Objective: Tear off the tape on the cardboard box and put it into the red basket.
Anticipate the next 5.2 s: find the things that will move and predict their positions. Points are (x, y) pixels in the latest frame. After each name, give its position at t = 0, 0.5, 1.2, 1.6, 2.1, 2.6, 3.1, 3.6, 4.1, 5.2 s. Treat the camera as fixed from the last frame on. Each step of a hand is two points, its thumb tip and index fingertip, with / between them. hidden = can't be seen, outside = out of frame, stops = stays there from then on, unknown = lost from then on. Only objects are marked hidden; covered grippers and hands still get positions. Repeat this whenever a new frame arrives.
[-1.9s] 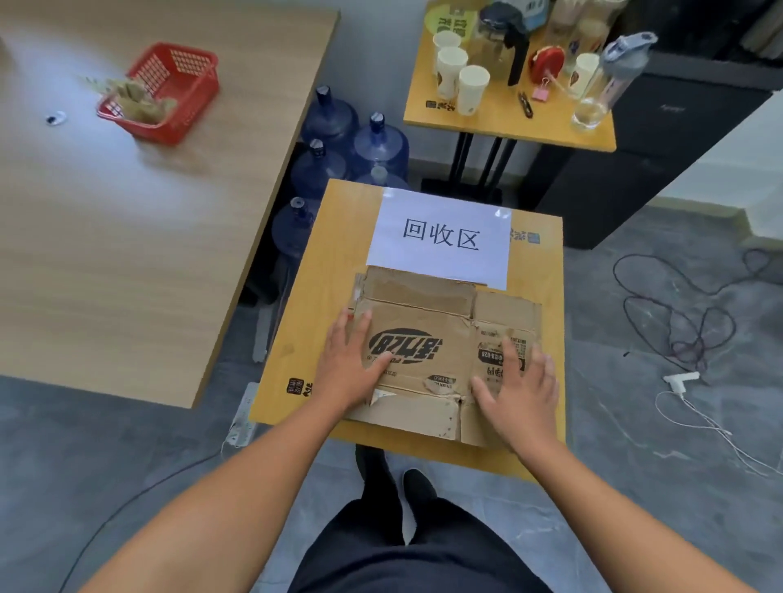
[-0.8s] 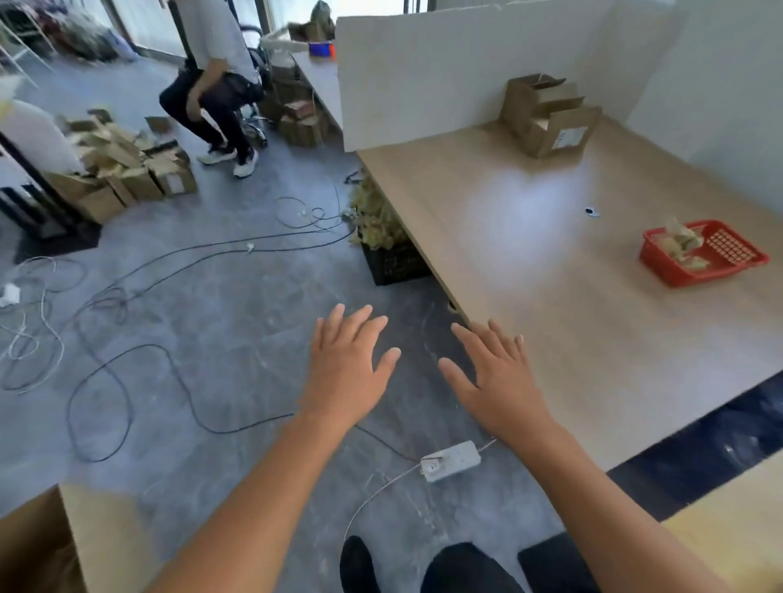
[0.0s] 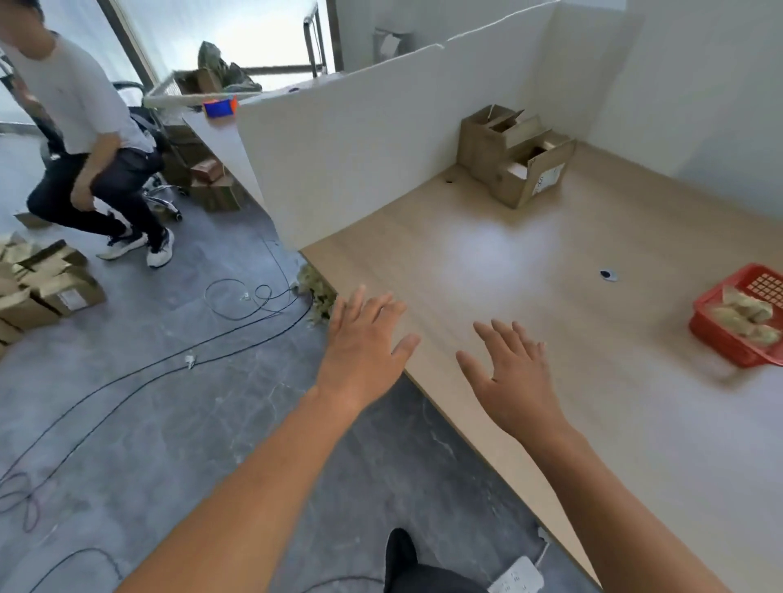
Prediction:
cardboard box with shipping label: (532, 170) (532, 170) (532, 170) (530, 173) (492, 217) (426, 284) (439, 259) (474, 275) (484, 290) (478, 293)
left hand: (414, 329)/(401, 297) (418, 216)/(417, 199) (490, 146)/(487, 139) (507, 155)/(502, 155) (458, 204)/(467, 197) (401, 240)/(405, 264) (411, 196)/(426, 216) (453, 218)/(460, 224) (471, 240)/(469, 234) (500, 220)/(494, 227)
right hand: (463, 351)/(476, 321) (446, 233)/(471, 226) (512, 165)/(538, 163) (522, 171)/(536, 172) (481, 224)/(489, 218) (425, 254)/(434, 272) (460, 217)/(451, 242) (489, 240)/(495, 246) (502, 247)/(531, 240) (487, 239)/(514, 229)

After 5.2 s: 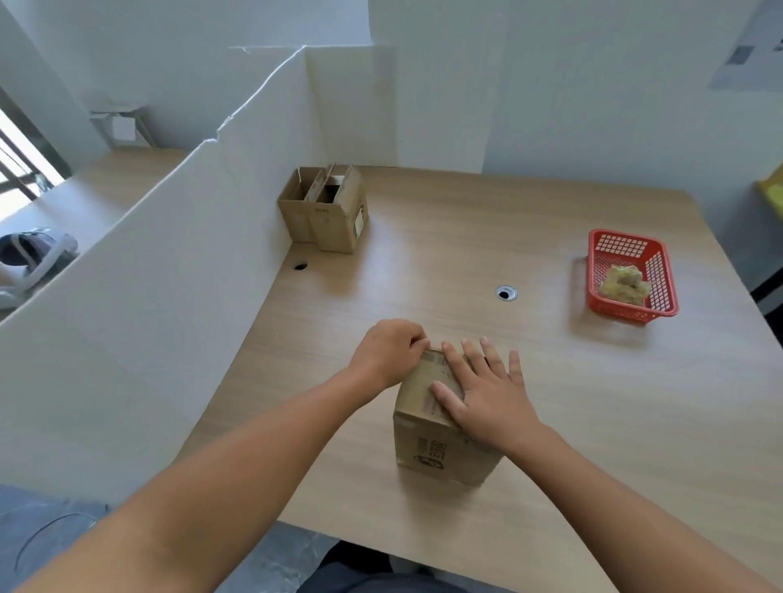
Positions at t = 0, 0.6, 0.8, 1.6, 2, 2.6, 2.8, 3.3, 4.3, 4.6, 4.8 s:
cardboard box with shipping label: (440, 419) (439, 419) (438, 419) (437, 421) (435, 419) (435, 429) (436, 429) (426, 428) (418, 424) stops
strip of clear packing tape: hidden hidden hidden (400, 372) (402, 373) (390, 392) (391, 406) (364, 420) (366, 436) (369, 428) (369, 424)
left hand: (425, 337)/(421, 346) (389, 353)/(394, 357) (403, 367)/(397, 335) (404, 383)/(408, 347) (405, 372)/(406, 377) (395, 399)/(413, 365) (403, 403)/(412, 398) (383, 428)/(380, 403) (380, 442)/(371, 433) (393, 429)/(377, 384) (389, 420)/(390, 392)
right hand: (438, 381)/(445, 339) (437, 379)/(447, 339) (437, 379)/(443, 339) (424, 395)/(435, 341) (419, 409)/(424, 352) (418, 426)/(418, 358) (419, 431)/(416, 360) (407, 423)/(412, 356) (408, 433)/(410, 359) (415, 441)/(410, 360) (414, 435)/(410, 356)

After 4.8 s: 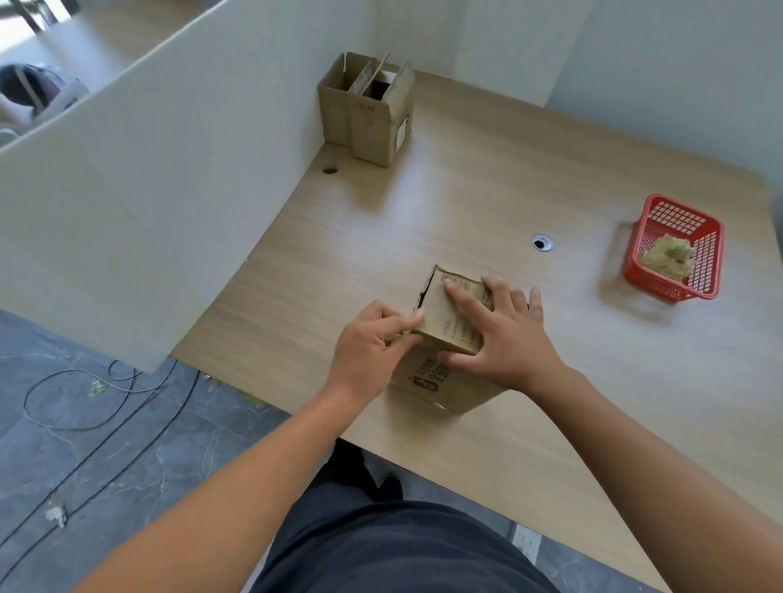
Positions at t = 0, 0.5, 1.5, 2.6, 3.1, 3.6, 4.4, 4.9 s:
cardboard box with shipping label: (447, 342) (461, 360) (451, 327) (467, 379) (459, 379) (447, 375) (442, 376) (435, 377)
strip of clear packing tape: (398, 335) (402, 327) (430, 296) (454, 351) (440, 349) (420, 348) (396, 347) (387, 342)
left hand: (417, 335)/(425, 308) (439, 307)/(447, 297) (436, 296)/(437, 292) (446, 365)/(447, 359) (440, 370)/(434, 352) (421, 364)/(423, 349) (404, 356)/(393, 342) (402, 361)/(384, 339)
right hand: (440, 354)/(451, 277) (470, 321)/(467, 266) (481, 346)/(516, 280) (480, 401)/(499, 354) (476, 402)/(483, 354) (454, 397)/(471, 357) (424, 380)/(439, 352) (406, 379)/(427, 341)

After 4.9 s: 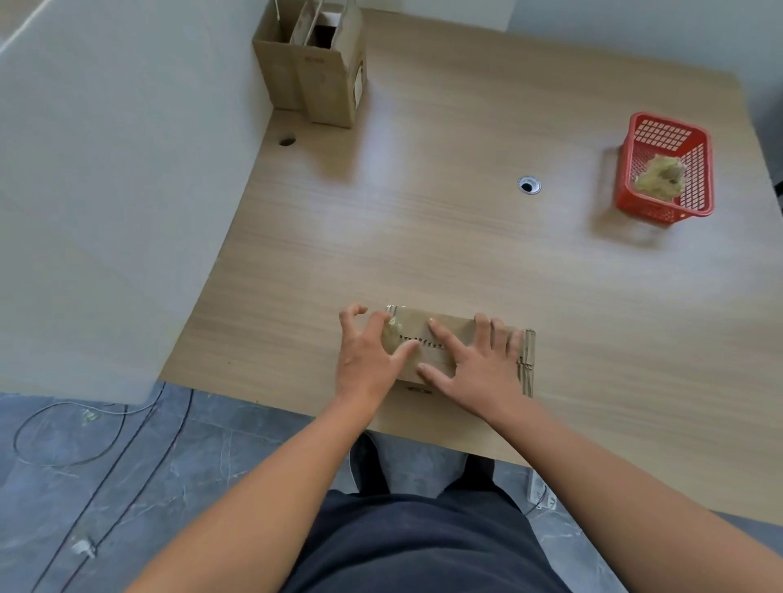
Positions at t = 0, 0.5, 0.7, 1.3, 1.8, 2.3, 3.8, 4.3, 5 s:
cardboard box with shipping label: (450, 352) (446, 350) (452, 352) (451, 355) (450, 358) (444, 358) (402, 363) (395, 363) (462, 320)
strip of clear packing tape: (393, 325) (390, 315) (397, 312) (386, 309) (386, 316) (377, 319) (344, 348) (351, 336) (406, 287)
left hand: (413, 342)/(390, 322) (411, 322)/(386, 299) (412, 320)/(396, 301) (384, 306)/(384, 317) (400, 316)/(392, 297) (367, 313)/(372, 316) (353, 335)/(358, 338) (352, 326)/(352, 323) (407, 280)/(408, 275)
right hand: (421, 361)/(434, 316) (416, 361)/(435, 311) (417, 360)/(441, 307) (417, 362)/(440, 307) (415, 361)/(440, 307) (410, 362)/(436, 310) (379, 377)/(408, 318) (373, 385)/(391, 318) (443, 338)/(471, 275)

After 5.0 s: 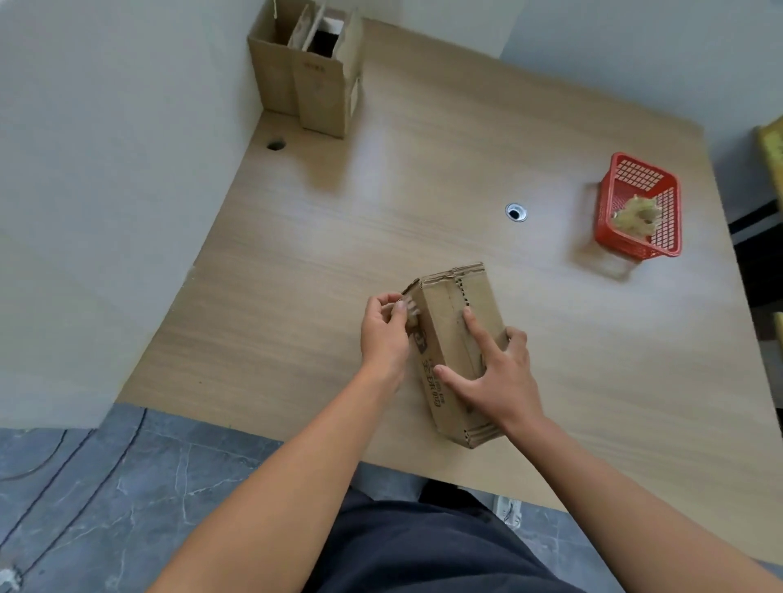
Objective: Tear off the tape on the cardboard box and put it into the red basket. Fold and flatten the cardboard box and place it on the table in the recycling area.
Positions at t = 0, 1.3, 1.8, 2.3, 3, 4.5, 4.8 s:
cardboard box with shipping label: (459, 352) (716, 325) (705, 326) (673, 325) (482, 343) (484, 354) (469, 360)
strip of clear packing tape: (399, 311) (678, 210) (640, 202) (631, 204) stops
left hand: (401, 305)/(403, 300) (693, 214)/(687, 208) (645, 223)/(644, 200) (643, 300)/(629, 274) (474, 320)/(465, 305) (461, 276)/(445, 291) (392, 289)/(397, 313)
right hand: (439, 370)/(469, 307) (692, 322)/(716, 294) (683, 326)/(701, 303) (678, 319)/(688, 303) (486, 360)/(505, 322) (508, 379)/(523, 398) (535, 384)/(560, 364)

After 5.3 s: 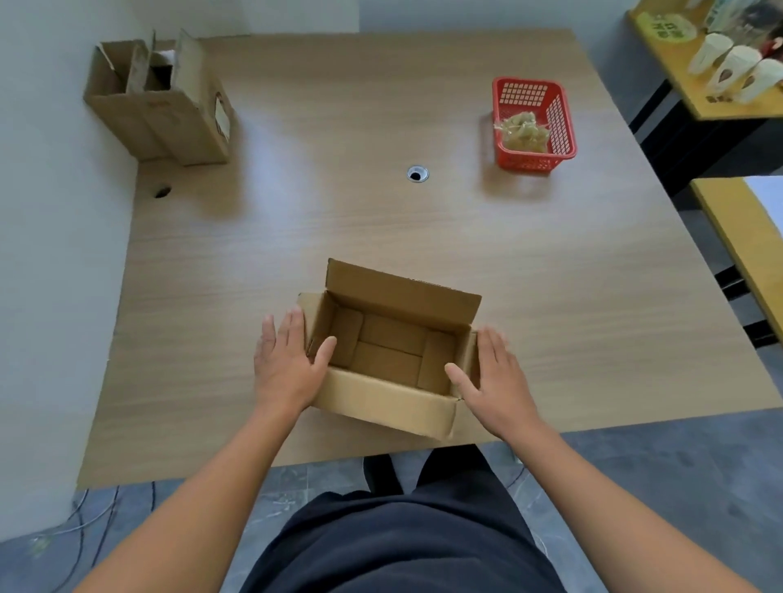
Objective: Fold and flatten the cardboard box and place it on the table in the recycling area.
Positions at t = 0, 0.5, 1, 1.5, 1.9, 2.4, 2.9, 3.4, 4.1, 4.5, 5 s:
cardboard box with shipping label: (390, 351) (387, 325) (384, 360) (395, 356) (394, 372) (402, 354) (387, 366) (348, 377) (363, 337) stops
left hand: (328, 338)/(295, 309) (294, 270)/(304, 297) (314, 339)/(305, 312) (347, 345)/(338, 324) (344, 354)/(342, 329) (356, 353)/(334, 319) (331, 342)/(263, 345) (276, 360)/(270, 382) (331, 331)/(301, 302) (350, 345)/(333, 314) (330, 350)/(295, 315)
right hand: (450, 365)/(482, 326) (473, 294)/(461, 298) (444, 321)/(451, 293) (438, 321)/(440, 314) (449, 351)/(431, 334) (448, 298)/(463, 287) (430, 318)/(439, 306) (392, 355)/(406, 318) (390, 336)/(393, 299) (389, 339)/(390, 305) (394, 337)/(410, 295)

